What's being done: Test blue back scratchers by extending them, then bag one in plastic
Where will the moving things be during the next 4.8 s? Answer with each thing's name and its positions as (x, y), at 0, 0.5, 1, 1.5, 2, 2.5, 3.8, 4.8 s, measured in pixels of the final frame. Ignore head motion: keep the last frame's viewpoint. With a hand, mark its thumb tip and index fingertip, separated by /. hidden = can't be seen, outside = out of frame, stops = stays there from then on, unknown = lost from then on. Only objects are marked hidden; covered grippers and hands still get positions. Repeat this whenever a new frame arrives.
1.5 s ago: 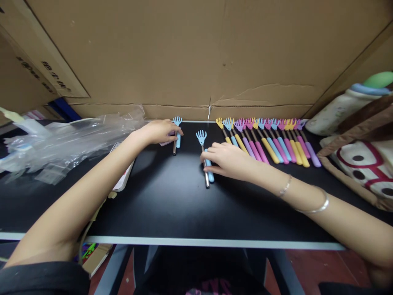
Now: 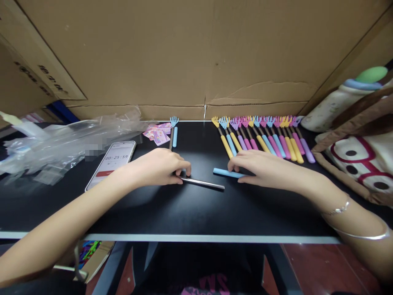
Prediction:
blue back scratcher claw with metal rod: (189, 180) (191, 181) (192, 170) (187, 157) (187, 158) (187, 158) (186, 152) (196, 151)
blue handle grip: (229, 174) (225, 173) (233, 167) (240, 159) (238, 161) (237, 162) (238, 160) (253, 154)
left hand: (179, 179)/(185, 176) (188, 180)/(187, 178) (187, 170)/(186, 167) (181, 155)/(181, 155) (182, 156)/(182, 155) (183, 156)/(182, 155) (185, 153)/(183, 151) (178, 151)/(174, 149)
right hand: (239, 178)/(234, 173) (224, 174)/(226, 172) (233, 169)/(233, 167) (241, 162)/(240, 158) (238, 163)/(237, 160) (236, 164)/(236, 160) (235, 157)/(238, 166) (246, 155)/(248, 157)

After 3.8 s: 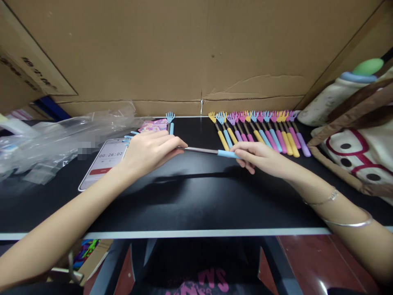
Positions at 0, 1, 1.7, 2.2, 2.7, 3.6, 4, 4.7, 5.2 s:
blue back scratcher claw with metal rod: (183, 147) (193, 147) (191, 148) (190, 146) (190, 146) (190, 143) (188, 142) stops
blue handle grip: (235, 155) (251, 148) (245, 147) (246, 146) (243, 152) (245, 139) (241, 142) (245, 141) (241, 143)
left hand: (182, 148)/(179, 146) (174, 147)/(171, 144) (176, 150)/(172, 151) (175, 145)/(169, 146) (175, 143)/(168, 146) (176, 147)/(172, 148) (174, 144)/(170, 144) (173, 143)/(169, 143) (171, 140)/(166, 142)
right hand: (232, 151)/(235, 160) (243, 150)/(245, 152) (236, 150)/(238, 149) (237, 149)/(239, 146) (236, 152)/(237, 154) (252, 133)/(255, 130) (245, 136)/(248, 132) (251, 139)/(248, 138) (248, 138)/(247, 146)

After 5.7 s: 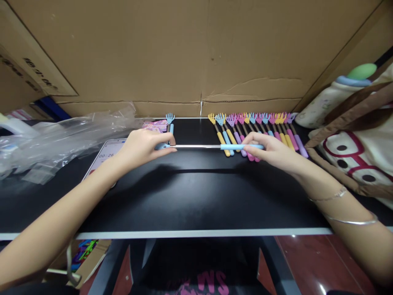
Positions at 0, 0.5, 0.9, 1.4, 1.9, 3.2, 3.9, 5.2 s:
left hand: (174, 147)/(168, 146) (176, 151)/(170, 151) (175, 146)/(173, 144) (175, 144)/(174, 144) (177, 150)/(175, 147) (179, 150)/(178, 149) (180, 149)/(177, 150) (178, 147)/(177, 146)
right hand: (240, 148)/(244, 150) (237, 146)/(241, 144) (238, 144)/(240, 147) (238, 145)/(243, 154) (239, 144)/(241, 149) (238, 146)/(238, 150) (245, 137)/(243, 139) (244, 138)/(244, 146)

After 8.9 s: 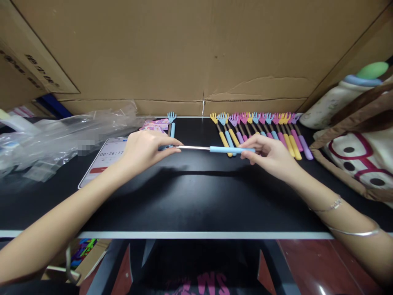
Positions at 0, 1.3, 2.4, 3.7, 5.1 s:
left hand: (179, 147)/(179, 145) (184, 154)/(183, 153) (178, 148)/(177, 146) (182, 150)/(181, 147) (180, 148)/(181, 145)
right hand: (240, 152)/(241, 150) (240, 146)/(242, 154) (246, 148)/(252, 158) (248, 150)/(253, 164) (244, 145)/(245, 156)

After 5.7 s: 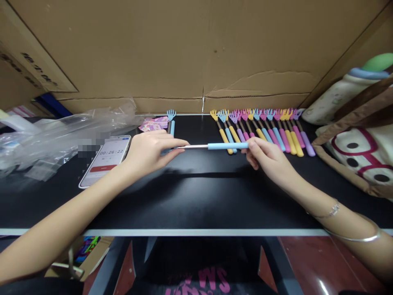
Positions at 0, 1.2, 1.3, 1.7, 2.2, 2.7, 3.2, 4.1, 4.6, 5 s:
blue back scratcher claw with metal rod: (192, 147) (190, 148) (189, 147) (190, 147) (190, 148) (191, 151) (191, 152) (200, 161) (200, 158) (199, 154)
blue handle grip: (230, 146) (226, 150) (226, 150) (227, 149) (228, 152) (229, 152) (229, 151) (236, 161) (236, 159) (236, 156)
left hand: (182, 148)/(185, 145) (182, 147)/(187, 144) (182, 148)/(186, 144) (182, 147)/(183, 144) (182, 147)/(183, 146) (184, 151)/(184, 149) (185, 155)/(185, 150) (191, 158)/(189, 160) (188, 155)/(186, 155) (185, 162)/(187, 152)
right hand: (248, 142)/(247, 155) (240, 144)/(237, 161) (238, 148)/(236, 159) (238, 151)/(234, 152) (239, 151)/(240, 158) (239, 150)/(239, 157) (240, 151)/(237, 153) (227, 163)/(219, 154) (227, 161)/(222, 156) (234, 157)/(229, 154)

